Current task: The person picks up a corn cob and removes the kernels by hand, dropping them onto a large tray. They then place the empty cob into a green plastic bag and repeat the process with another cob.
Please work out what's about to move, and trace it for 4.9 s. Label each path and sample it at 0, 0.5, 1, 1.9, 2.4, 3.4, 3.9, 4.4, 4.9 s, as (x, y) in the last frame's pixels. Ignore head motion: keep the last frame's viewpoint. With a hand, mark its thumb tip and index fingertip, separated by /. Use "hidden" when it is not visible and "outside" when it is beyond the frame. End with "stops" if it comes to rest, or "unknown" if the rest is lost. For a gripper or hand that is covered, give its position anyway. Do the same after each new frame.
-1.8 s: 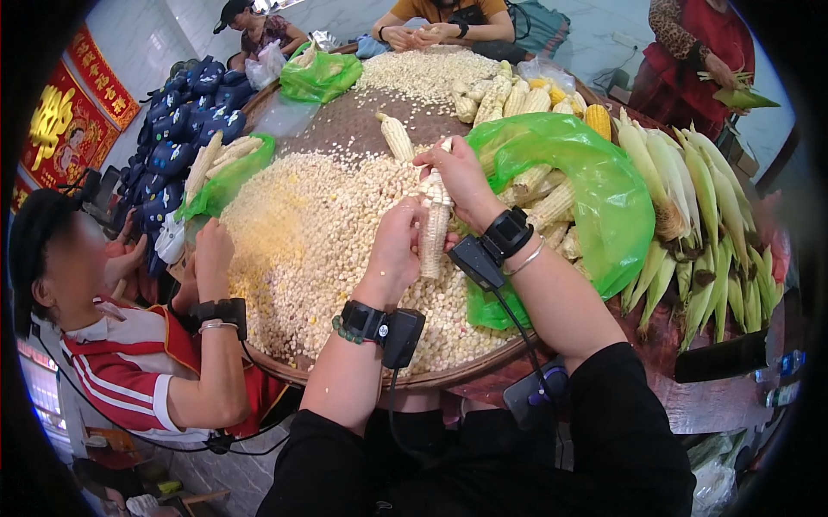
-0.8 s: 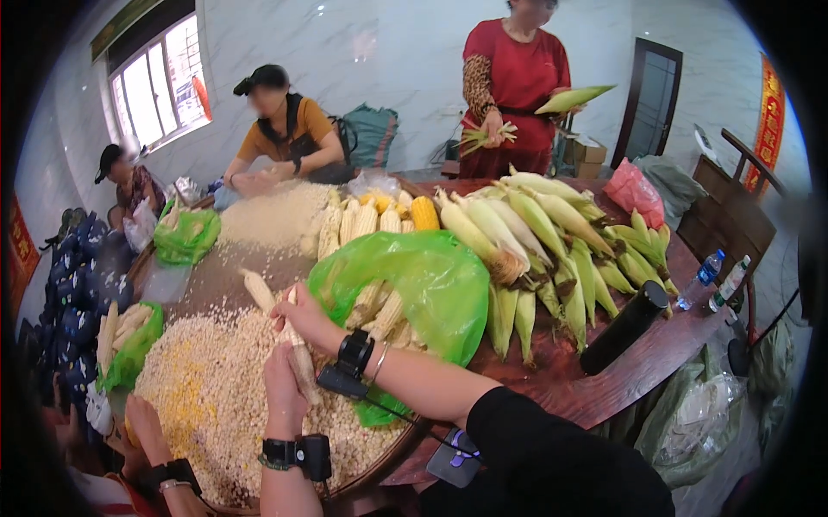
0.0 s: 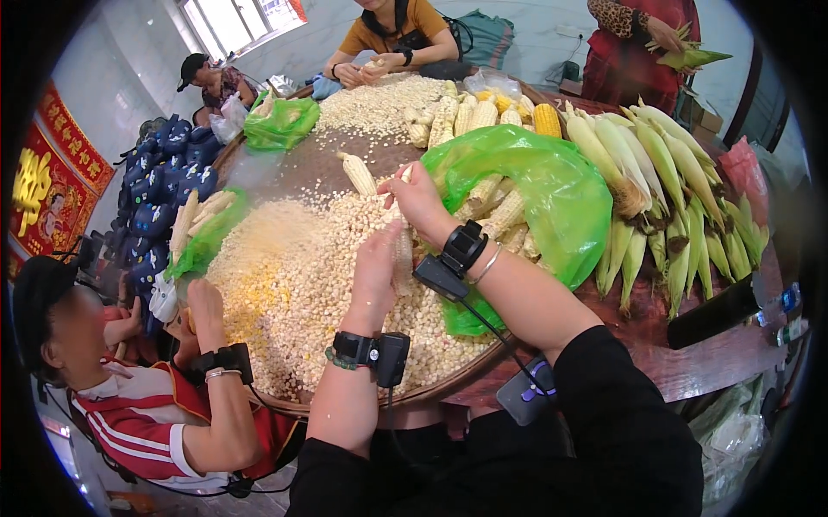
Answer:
left hand: (386, 221)/(402, 225) (392, 231)/(406, 239) (374, 218)/(404, 226) (377, 218)/(410, 224) (387, 222)/(409, 228) (383, 221)/(407, 222) (382, 237)/(405, 234) (392, 225)/(412, 230) (385, 219)/(407, 228)

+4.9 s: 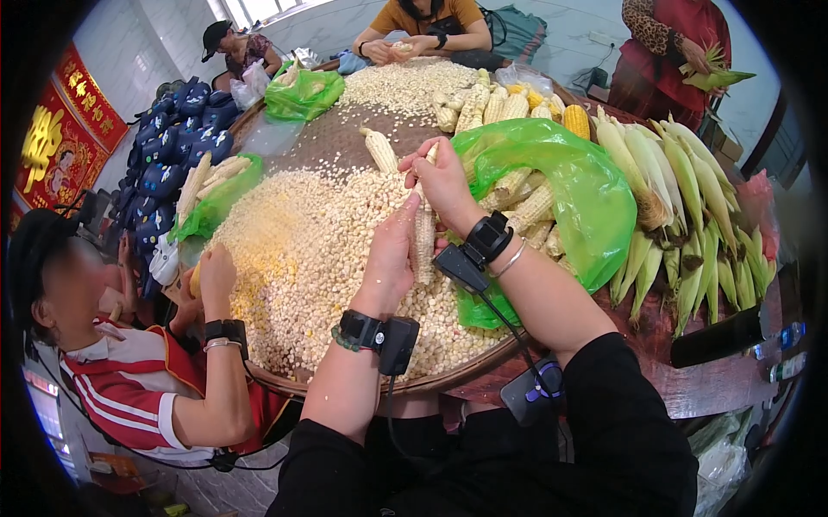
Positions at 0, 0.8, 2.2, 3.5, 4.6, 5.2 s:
partly shelled white corn cob: (424, 216) (425, 214) (424, 196) (396, 186) stops
left hand: (409, 196)/(429, 208) (401, 203)/(434, 208) (431, 210)/(431, 215) (413, 203)/(410, 205) (415, 204)/(412, 205) (408, 201)/(409, 201)
right hand: (416, 162)/(420, 152) (417, 159)/(424, 151) (421, 144)/(428, 142) (386, 183)/(383, 166) (389, 171)/(384, 166) (392, 171)/(381, 164)

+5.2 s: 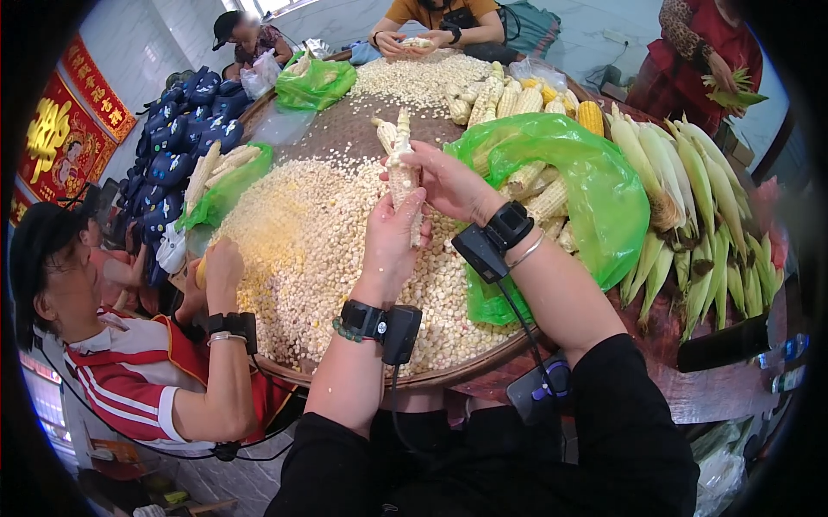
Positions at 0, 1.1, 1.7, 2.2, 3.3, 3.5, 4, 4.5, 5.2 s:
partly shelled white corn cob: (402, 177) (401, 176) (400, 171) (402, 169) (396, 158) (386, 162) (389, 182) (396, 184) (392, 177)
left hand: (418, 192)/(419, 193) (420, 193)/(419, 193) (414, 191)/(415, 190) (420, 196)/(417, 193) (395, 179)/(412, 185) (384, 185)/(401, 195) (409, 197)/(408, 202) (418, 201)/(405, 203) (415, 197)/(409, 190)
right hand: (402, 162)/(391, 154) (406, 154)/(389, 151) (406, 162)/(388, 140) (397, 164)/(385, 139) (405, 143)/(390, 130) (401, 137)/(382, 142) (390, 162)/(387, 144) (403, 150)/(390, 152) (398, 165)/(389, 150)

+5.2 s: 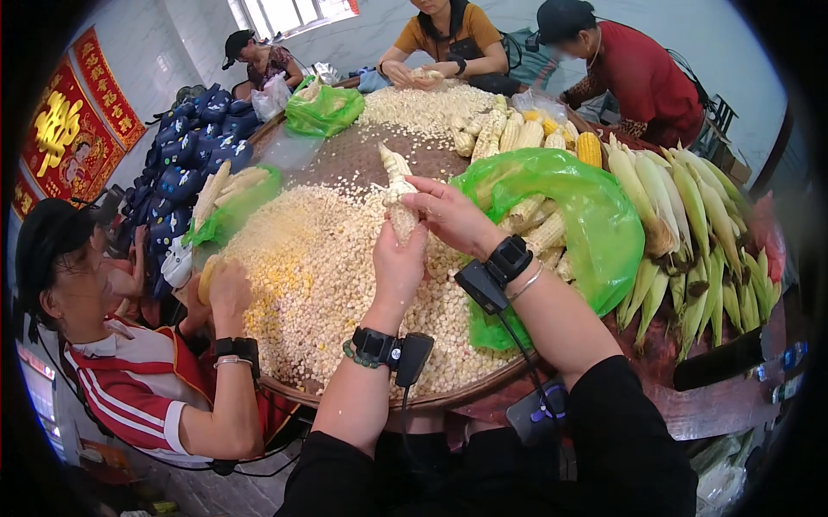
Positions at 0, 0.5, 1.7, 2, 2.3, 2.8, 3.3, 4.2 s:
partly shelled white corn cob: (401, 207) (407, 209) (413, 208) (416, 210) (412, 211) (412, 211) (417, 214) (411, 210)
left hand: (423, 227)/(416, 220) (426, 227)/(422, 230) (425, 234)/(409, 231) (429, 240)/(415, 229) (426, 239)/(416, 229) (423, 237)/(410, 234) (427, 243)/(407, 237) (425, 233)/(419, 231)
right hand: (408, 196)/(399, 181) (416, 194)/(405, 182) (419, 192)/(403, 190) (423, 188)/(407, 186) (416, 199)/(401, 187) (416, 198)/(402, 189) (416, 195)/(408, 191) (423, 195)/(403, 183)

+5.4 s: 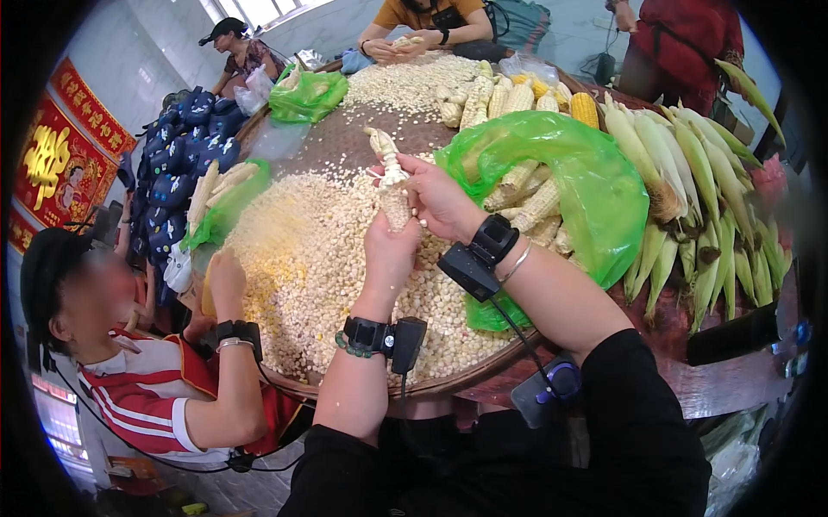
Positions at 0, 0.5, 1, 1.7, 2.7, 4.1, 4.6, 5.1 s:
right hand: (400, 186)/(379, 160) (403, 172)/(384, 164) (399, 160)/(378, 165) (388, 166)/(384, 149) (396, 171)/(383, 169) (403, 168)/(384, 163) (403, 166)/(378, 165) (396, 189)/(377, 172)

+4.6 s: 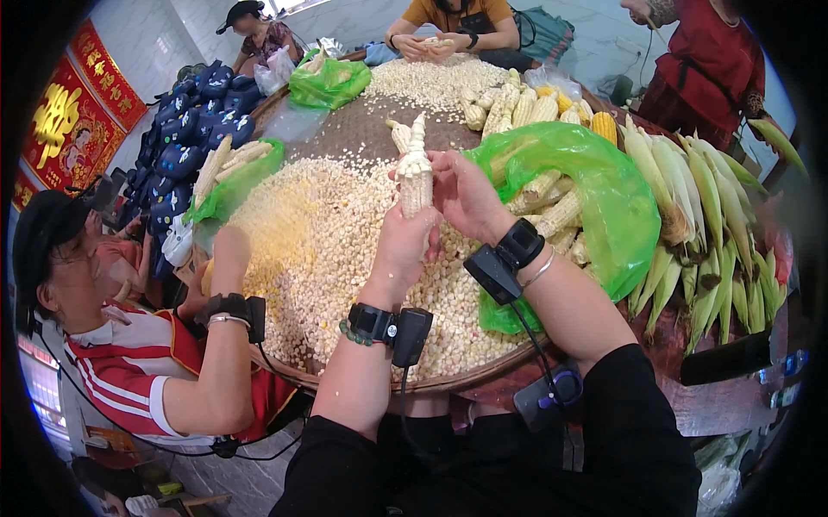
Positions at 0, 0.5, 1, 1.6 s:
partly shelled white corn cob: (415, 182) (404, 184) (413, 186) (400, 300)
left hand: (436, 211)/(436, 212) (426, 207)/(426, 207) (415, 219)/(398, 208) (404, 313)/(387, 305)
right hand: (434, 160)/(408, 156) (422, 182)/(403, 163) (438, 189)/(429, 184) (413, 210)/(441, 219)

